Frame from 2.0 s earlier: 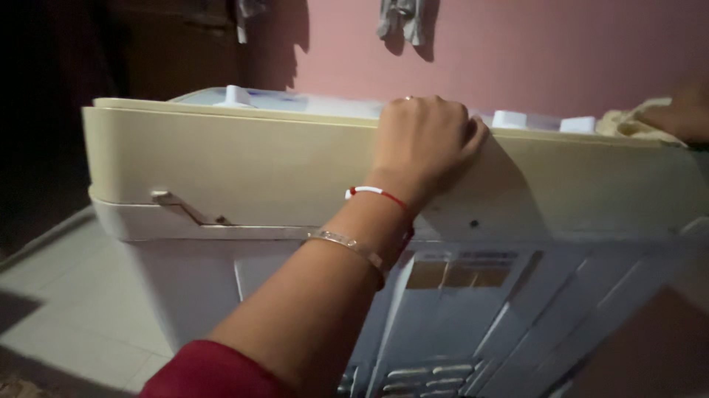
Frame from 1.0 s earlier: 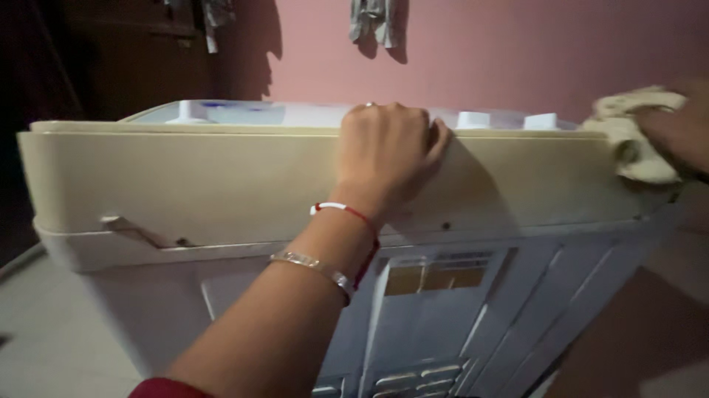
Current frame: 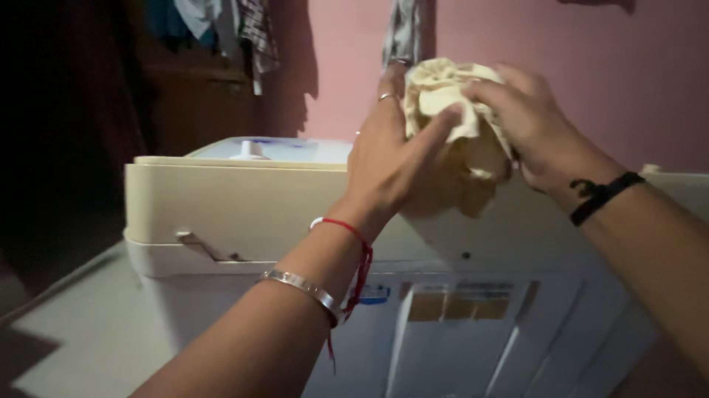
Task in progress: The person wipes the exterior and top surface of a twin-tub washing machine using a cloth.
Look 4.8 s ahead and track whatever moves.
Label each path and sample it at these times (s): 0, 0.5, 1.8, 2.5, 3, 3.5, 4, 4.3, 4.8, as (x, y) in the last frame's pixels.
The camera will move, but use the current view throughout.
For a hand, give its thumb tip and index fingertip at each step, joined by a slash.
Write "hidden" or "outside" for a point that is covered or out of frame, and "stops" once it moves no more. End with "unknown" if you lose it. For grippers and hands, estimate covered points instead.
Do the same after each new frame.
cream cleaning cloth: (456, 122) (367, 162) (277, 167) (380, 182) (377, 178) (180, 210) (165, 220) (288, 202) (326, 219)
left hand: (450, 119)/(413, 91) (386, 157)/(348, 110) (308, 223)/(281, 163) (397, 253)/(368, 175) (393, 229)/(350, 169) (218, 247)/(160, 203) (210, 237)/(148, 207) (311, 264)/(258, 184) (321, 255)/(285, 222)
right hand: (462, 91)/(449, 90) (433, 145)/(448, 164) (445, 155)/(463, 179) (419, 183)/(421, 157) (416, 182)/(426, 162) (412, 184)/(420, 164) stops

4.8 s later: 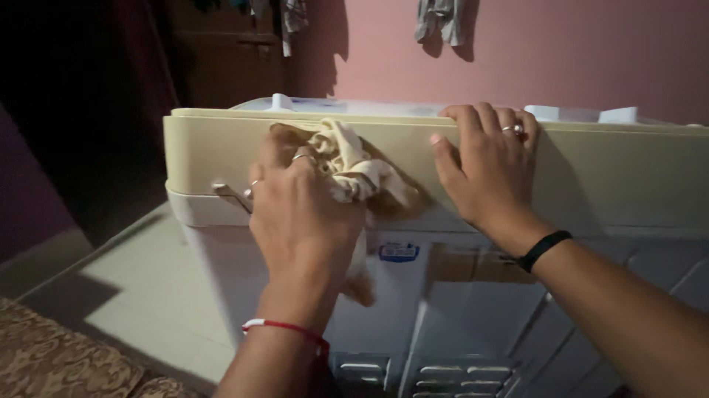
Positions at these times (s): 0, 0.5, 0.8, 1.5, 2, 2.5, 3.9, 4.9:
cream cleaning cloth: (349, 171) (291, 138) (250, 175) (203, 169) (250, 152) (305, 143) (327, 144) (243, 178)
left hand: (343, 207)/(308, 173) (340, 196)/(310, 102) (246, 203)/(209, 144) (218, 189)/(177, 149) (278, 185)/(240, 132) (323, 195)/(297, 125) (346, 190)/(310, 128) (280, 188)/(226, 161)

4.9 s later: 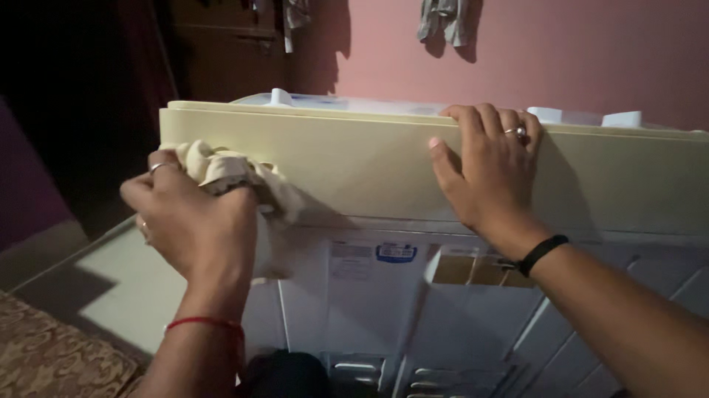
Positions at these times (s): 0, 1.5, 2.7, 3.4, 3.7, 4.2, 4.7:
cream cleaning cloth: (227, 177) (380, 156) (380, 173) (259, 179) (390, 191) (366, 139) (351, 133)
left hand: (266, 187)/(209, 159) (371, 187)/(348, 128) (365, 190)/(341, 131) (275, 205)/(239, 158) (390, 230)/(371, 175) (390, 169)/(360, 122) (371, 133)/(365, 127)
right hand: (431, 145)/(446, 117) (416, 142)/(434, 113) (431, 149)/(440, 115) (428, 147)/(443, 116) (428, 146)/(442, 113) (425, 145)/(442, 117) (419, 155)/(420, 122)

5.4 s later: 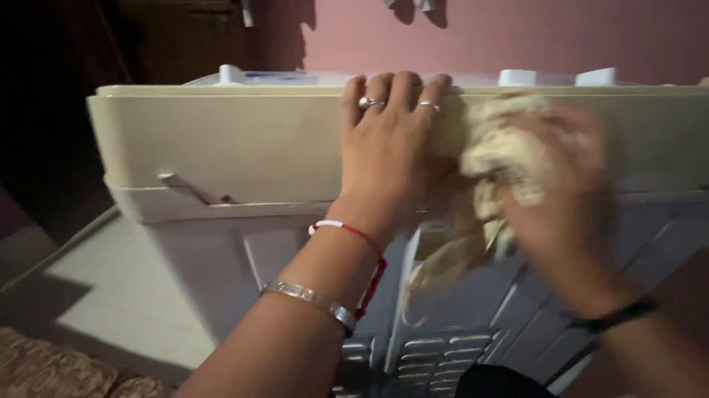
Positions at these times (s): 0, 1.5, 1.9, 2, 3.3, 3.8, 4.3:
cream cleaning cloth: (504, 166) (578, 164) (667, 204) (671, 201) (641, 143) (642, 182) (614, 194)
left hand: (452, 168)/(438, 77) (438, 168)/(441, 88) (444, 167)/(444, 83) (442, 168)/(444, 84) (443, 167)/(442, 82) (446, 167)/(441, 81) (441, 159)/(441, 77)
right hand: (522, 184)/(539, 130) (561, 162)/(625, 123) (587, 183)/(635, 143) (580, 180)/(628, 140) (599, 129)/(629, 105) (599, 141)/(629, 95) (544, 148)/(575, 88)

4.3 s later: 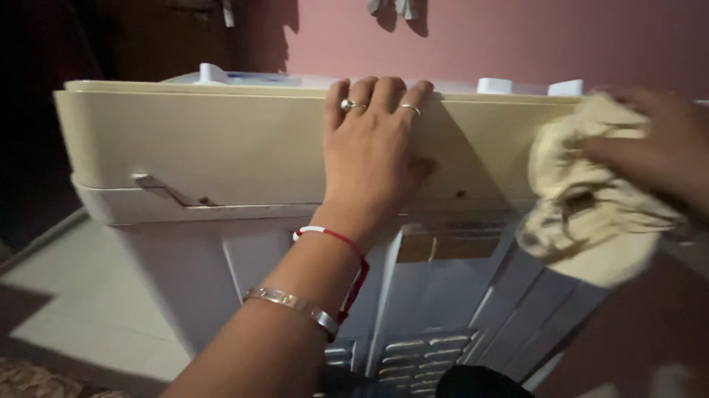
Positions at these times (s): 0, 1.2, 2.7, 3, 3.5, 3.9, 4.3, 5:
cream cleaning cloth: (593, 193) (670, 194) (516, 222) (600, 211) (527, 242) (423, 236) (353, 226) (364, 209)
left hand: (428, 161)/(427, 81) (457, 167)/(477, 81) (443, 172)/(463, 75) (445, 176)/(467, 76) (351, 205)/(335, 78) (317, 200)/(317, 86) (312, 199)/(311, 85) (275, 203)/(257, 76)
right hand: (526, 150)/(554, 92) (608, 158)/(632, 130) (525, 188)/(549, 172) (595, 168)/(602, 161) (441, 180)/(442, 176) (441, 204)/(433, 206) (390, 190)/(381, 191) (394, 166)/(374, 167)

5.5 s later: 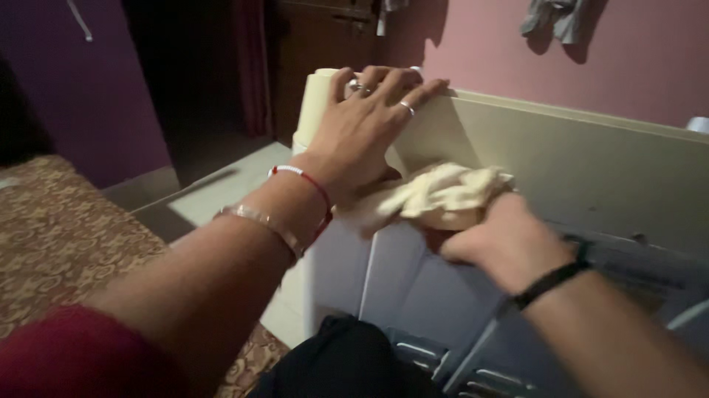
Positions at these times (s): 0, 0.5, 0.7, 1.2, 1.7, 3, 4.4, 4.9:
cream cleaning cloth: (438, 196) (393, 202) (450, 216) (409, 219) (371, 236) (373, 182) (674, 168) (640, 177)
left hand: (404, 175)/(441, 75) (405, 154)/(438, 75) (388, 177)/(417, 72) (369, 168)/(394, 65) (371, 163)/(370, 53) (413, 139)/(380, 62) (548, 182)/(557, 94) (561, 177)/(572, 92)
right hand: (548, 220)/(520, 210) (436, 181)/(407, 172) (473, 197)/(452, 189) (419, 195)/(400, 193) (407, 200)/(383, 195) (390, 162)/(360, 167) (669, 157)/outside (639, 173)/(695, 122)

